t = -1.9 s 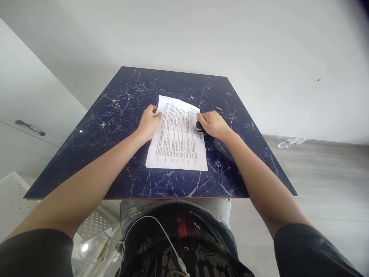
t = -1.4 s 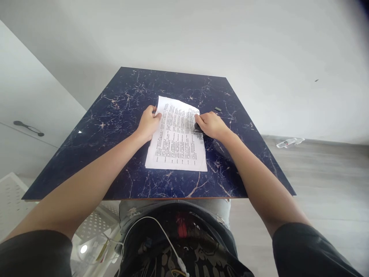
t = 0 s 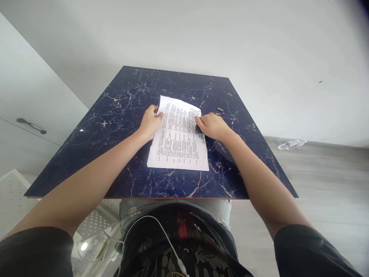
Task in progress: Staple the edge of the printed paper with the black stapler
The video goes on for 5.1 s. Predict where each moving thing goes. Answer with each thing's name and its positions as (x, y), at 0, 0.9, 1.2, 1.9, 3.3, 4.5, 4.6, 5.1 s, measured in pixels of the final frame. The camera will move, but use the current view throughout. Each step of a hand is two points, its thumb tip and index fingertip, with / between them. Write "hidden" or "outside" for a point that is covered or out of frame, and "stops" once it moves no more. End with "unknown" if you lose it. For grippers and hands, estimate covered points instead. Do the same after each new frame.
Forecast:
printed paper sheets: (179, 135) (178, 136) (178, 139) (180, 142) (212, 144) (136, 147) (135, 146) (170, 144)
black stapler: (200, 129) (202, 127) (215, 126) (188, 134) (224, 142) (144, 138) (143, 138) (179, 138)
left hand: (162, 114)/(162, 113) (161, 114)/(160, 113) (162, 115)/(162, 105) (171, 126)/(177, 125) (158, 114)/(163, 114) (57, 91)/(53, 94) (61, 91)/(59, 95) (117, 103)/(111, 101)
right hand: (195, 118)/(204, 130) (198, 115)/(203, 130) (209, 110)/(215, 124) (182, 132)/(187, 131) (216, 114)/(213, 109) (127, 113)/(127, 103) (130, 120)/(124, 112) (172, 128)/(161, 118)

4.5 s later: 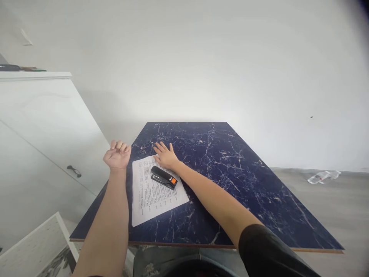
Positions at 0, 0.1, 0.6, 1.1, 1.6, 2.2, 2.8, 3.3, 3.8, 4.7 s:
printed paper sheets: (157, 187) (157, 186) (187, 182) (194, 181) stops
black stapler: (164, 178) (164, 178) (194, 177) (201, 176) (201, 171) (201, 169) (200, 169) (200, 166) (197, 163) (202, 169)
left hand: (117, 150)/(113, 150) (119, 149)/(115, 151) (149, 153)/(145, 151) (183, 164)/(185, 160) (185, 171)/(188, 161) (185, 170)/(188, 162) (172, 149)/(182, 150) (177, 147)/(182, 151) (186, 156)/(188, 157) (203, 164)/(197, 154)
right hand: (153, 158)/(153, 150) (155, 163)/(150, 157) (188, 167)/(178, 159) (198, 161)/(192, 156) (209, 173)/(203, 168) (217, 171)/(205, 168) (216, 172)/(205, 169) (204, 172)/(205, 170) (207, 169)/(198, 169) (203, 169)/(203, 157)

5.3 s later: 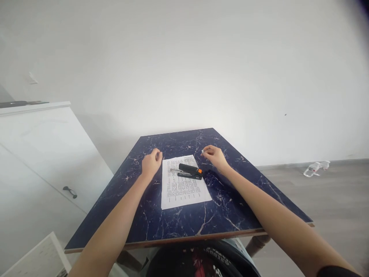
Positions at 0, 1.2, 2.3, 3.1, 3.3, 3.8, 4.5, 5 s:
printed paper sheets: (183, 182) (183, 182) (183, 182) (183, 182) (183, 182) (183, 182) (180, 181) (177, 174)
black stapler: (190, 172) (190, 172) (188, 170) (189, 171) (188, 171) (190, 166) (207, 162) (207, 167)
small strip of staples: (203, 152) (210, 154) stops
left hand: (163, 157)/(162, 158) (157, 163)/(159, 162) (177, 170)/(177, 172) (170, 174)/(173, 171) (174, 172)/(178, 171) (174, 166)/(174, 163) (165, 160)/(165, 160) (162, 155)/(161, 154)
right hand: (203, 155)/(203, 154) (213, 156)/(210, 154) (190, 176)/(185, 169) (193, 177)/(191, 173) (192, 178)/(190, 173) (194, 171)/(192, 165) (213, 165)/(208, 161) (213, 170)/(207, 168)

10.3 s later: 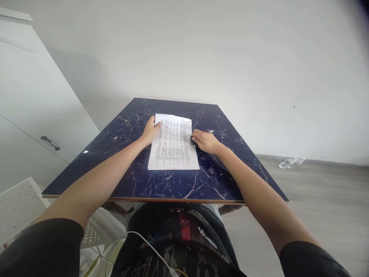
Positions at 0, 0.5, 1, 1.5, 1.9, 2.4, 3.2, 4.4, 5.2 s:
printed paper sheets: (174, 142) (173, 142) (174, 142) (176, 136) (177, 134) (176, 135) (174, 134) (174, 141) (176, 143)
black stapler: (194, 139) (193, 141) (195, 138) (214, 134) (215, 138) (212, 141) (214, 140) (208, 147) (202, 145)
left hand: (160, 123)/(160, 121) (160, 124)/(160, 121) (160, 124)/(159, 122) (158, 114)/(156, 111) (157, 110)/(153, 108) (158, 112)/(155, 108) (157, 111)/(154, 108) (162, 120)/(160, 117) (165, 122)/(164, 118)
right hand: (193, 138)/(191, 141) (191, 141)/(190, 144) (192, 139)/(192, 139) (207, 138)/(215, 135) (208, 146)/(217, 132) (207, 149)/(213, 138) (208, 148)/(211, 138) (198, 134)/(205, 145) (197, 133)/(203, 144)

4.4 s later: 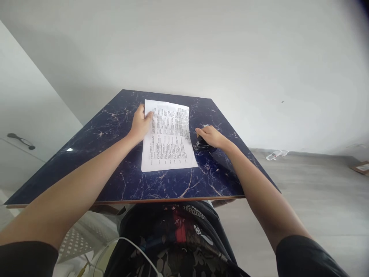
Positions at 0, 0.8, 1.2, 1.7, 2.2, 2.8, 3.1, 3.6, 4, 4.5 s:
printed paper sheets: (167, 135) (170, 138) (169, 137) (169, 137) (169, 137) (166, 143) (169, 145) stops
black stapler: (203, 142) (197, 140) (195, 139) (195, 139) (199, 141) (203, 138) (219, 132) (222, 135) (221, 136) (210, 140)
left hand: (154, 113)/(151, 109) (157, 115)/(155, 111) (156, 115)/(155, 110) (156, 115)/(154, 111) (155, 115)/(155, 111) (153, 121)/(153, 118) (162, 118)/(160, 111) (217, 161)/(218, 137) (207, 161)/(212, 134) (204, 159)/(195, 139)
right hand: (193, 128)/(200, 140) (191, 128)/(198, 139) (191, 128)/(196, 140) (191, 129)/(194, 140) (189, 135)/(191, 142) (204, 120)/(204, 133) (220, 106)/(221, 123) (246, 85)/(224, 130) (248, 85)/(224, 133) (242, 90)/(220, 137)

